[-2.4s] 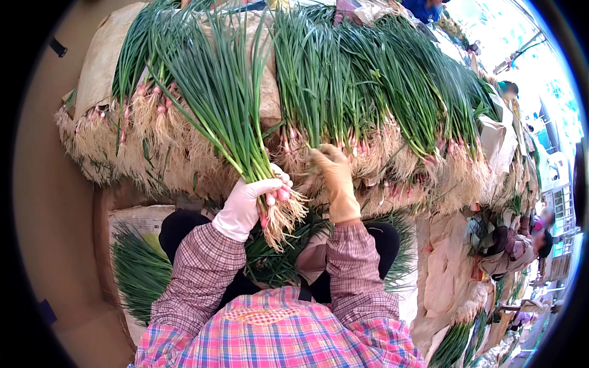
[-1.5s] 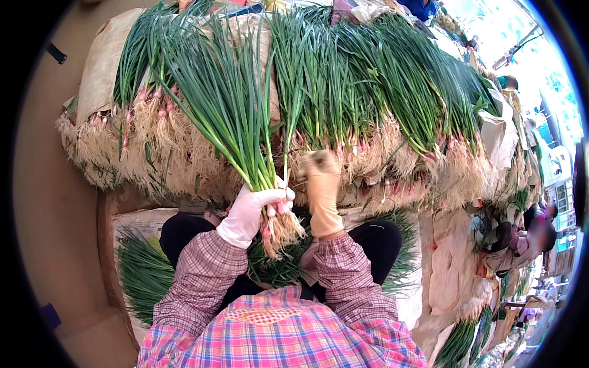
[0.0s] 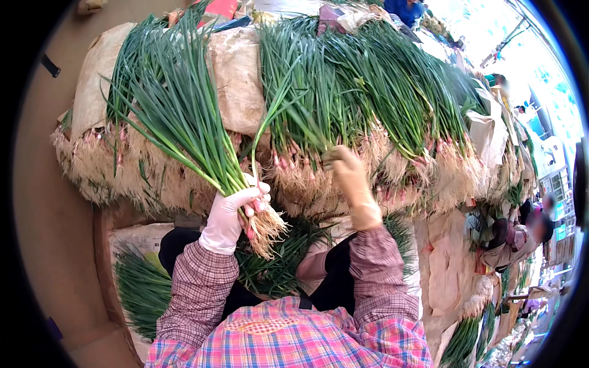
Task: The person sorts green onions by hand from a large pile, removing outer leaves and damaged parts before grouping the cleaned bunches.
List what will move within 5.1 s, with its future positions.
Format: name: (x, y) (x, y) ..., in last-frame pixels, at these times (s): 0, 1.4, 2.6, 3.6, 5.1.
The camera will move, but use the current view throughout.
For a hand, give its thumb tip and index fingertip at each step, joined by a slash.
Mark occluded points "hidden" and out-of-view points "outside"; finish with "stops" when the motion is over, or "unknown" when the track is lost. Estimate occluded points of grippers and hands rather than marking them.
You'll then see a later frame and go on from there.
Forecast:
bunch of green onions: (210, 152) (217, 150) (222, 150) (219, 154) (228, 128)
single green onion: hidden hidden (290, 142) (262, 138) hidden
left hand: (255, 189)/(260, 188) (263, 192)/(264, 190) (269, 201)/(268, 198) (262, 188)/(272, 182) (286, 159)/(279, 148)
right hand: (340, 156)/(333, 151) (261, 162)/(252, 163) (275, 160)/(274, 152) (280, 187)/(275, 189) (312, 154)/(350, 141)

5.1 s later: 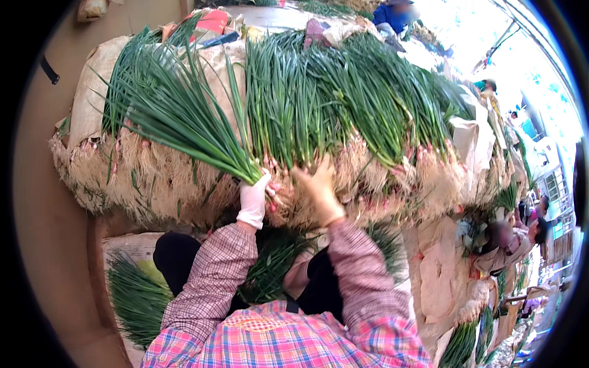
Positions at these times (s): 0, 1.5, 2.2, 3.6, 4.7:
bunch of green onions: (214, 143) (197, 167) (209, 171) (214, 174) (223, 177)
single green onion: hidden (305, 143) (247, 164) (249, 168) hidden
left hand: (268, 172)/(262, 162) (238, 216)/(243, 203) (249, 217)/(250, 215) (247, 218)/(254, 214) (259, 222)/(263, 216)
right hand: (292, 167)/(331, 154) (304, 175)/(310, 177) (255, 200)/(254, 199) (255, 186)/(247, 183) (268, 203)/(266, 206)

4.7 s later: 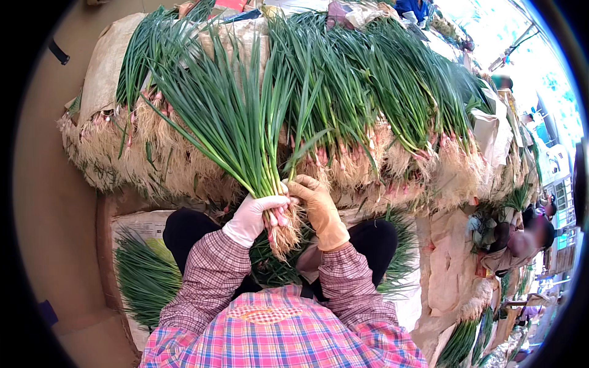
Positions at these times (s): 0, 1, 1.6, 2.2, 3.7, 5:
bunch of green onions: (247, 149) (242, 149) (239, 149) (225, 146) (253, 154) (252, 155)
single green onion: (298, 143) (297, 144) (289, 145) (277, 126) hidden hidden
single green onion: hidden hidden hidden hidden (317, 139) (297, 144)
left hand: (282, 197)/(286, 191) (278, 198)/(286, 187) (264, 200)/(270, 195) (257, 196)/(259, 186) (284, 204)/(290, 196) (284, 202)/(293, 195)
right hand: (293, 178)/(290, 181) (294, 191)/(299, 190) (278, 173)/(270, 165) (291, 190)/(292, 189) (311, 155)/(303, 147) (295, 196)/(294, 191)

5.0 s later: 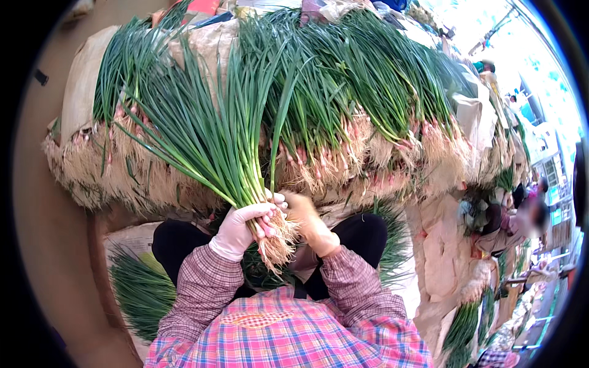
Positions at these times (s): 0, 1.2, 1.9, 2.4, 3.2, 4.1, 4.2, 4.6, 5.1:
bunch of green onions: (230, 161) (213, 159) (219, 155) (231, 159) (195, 164) (209, 157) (214, 156) (213, 154) (208, 157)
single green onion: (275, 145) (262, 143) hidden hidden hidden hidden hidden hidden hidden
single green onion: hidden hidden (299, 140) (267, 151) (248, 142) hidden hidden hidden hidden
single green onion: hidden hidden hidden hidden hidden (338, 86) (360, 80) hidden hidden
thin green onion: hidden hidden hidden hidden hidden hidden hidden (305, 118) (433, 149)
left hand: (267, 206)/(275, 197) (246, 201)/(259, 189) (247, 202)/(259, 186) (258, 207)/(264, 204) (250, 210)/(248, 192) (251, 199)/(254, 184) stops
right hand: (279, 198)/(277, 192) (337, 137)/(342, 133) (311, 177)/(313, 180) (272, 183)/(265, 180) (287, 158)/(291, 157) (362, 103)/(357, 105) (380, 92)/(367, 89) (298, 147)/(304, 142) (431, 194)/(426, 187)

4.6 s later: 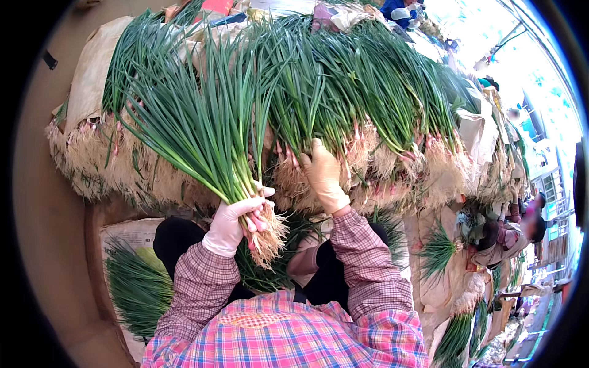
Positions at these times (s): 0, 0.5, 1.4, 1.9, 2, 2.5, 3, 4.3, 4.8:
bunch of green onions: (219, 155) (214, 157) (223, 162) (225, 164) (231, 159) (235, 159) (229, 162) (218, 162) (215, 164)
thin green onion: (311, 124) (435, 160) hidden hidden hidden hidden hidden hidden hidden
single green onion: hidden hidden (288, 140) (261, 157) hidden hidden hidden hidden hidden
single green onion: hidden hidden hidden hidden (324, 132) (276, 151) hidden hidden hidden
single green onion: hidden hidden hidden hidden hidden hidden (281, 151) (267, 147) hidden
left hand: (255, 200)/(258, 186) (252, 200)/(255, 184) (258, 213)/(266, 198) (258, 211)/(267, 195) (261, 208)/(269, 189) (265, 208)/(271, 201) (260, 212)/(266, 204) (250, 210)/(257, 202) (250, 208)/(257, 184)
right hand: (303, 152)/(309, 147) (431, 203)/(426, 197) (295, 163)/(289, 164) (289, 167)/(297, 160) (305, 159)/(315, 154) (290, 176)/(287, 175) (279, 170)/(268, 169) (266, 169)/(257, 166) (291, 147)/(299, 145)

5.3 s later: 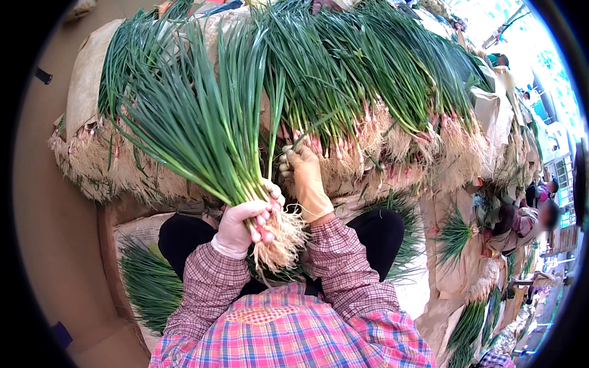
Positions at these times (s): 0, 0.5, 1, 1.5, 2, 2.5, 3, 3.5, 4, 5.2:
bunch of green onions: (223, 156) (227, 154) (235, 153) (235, 158) (229, 159) (201, 159) (219, 150) (238, 152) (249, 157) (207, 165)
single green onion: hidden (289, 120) (279, 135) (274, 144) (276, 143) hidden hidden hidden hidden hidden
thin green onion: hidden hidden hidden hidden (296, 147) (270, 150) (409, 225) hidden hidden hidden
single green onion: hidden hidden hidden hidden hidden hidden hidden (340, 132) (315, 136) (276, 126)
left hand: (261, 205)/(272, 190) (262, 201)/(275, 185) (270, 202)/(280, 189) (269, 206)/(276, 191) (257, 213)/(264, 192) (234, 214)/(244, 185) (253, 202)/(269, 182) (273, 209)/(287, 187) (286, 214)/(294, 202) (243, 225)/(253, 195)
right hand: (283, 153)/(281, 153) (295, 148)/(293, 151) (277, 156)/(267, 155) (275, 165)/(275, 166) (291, 179)/(299, 172) (268, 185)/(265, 186) (404, 226)/(408, 222) (326, 174)/(319, 172) (306, 147)/(316, 140) (316, 161)/(326, 161)

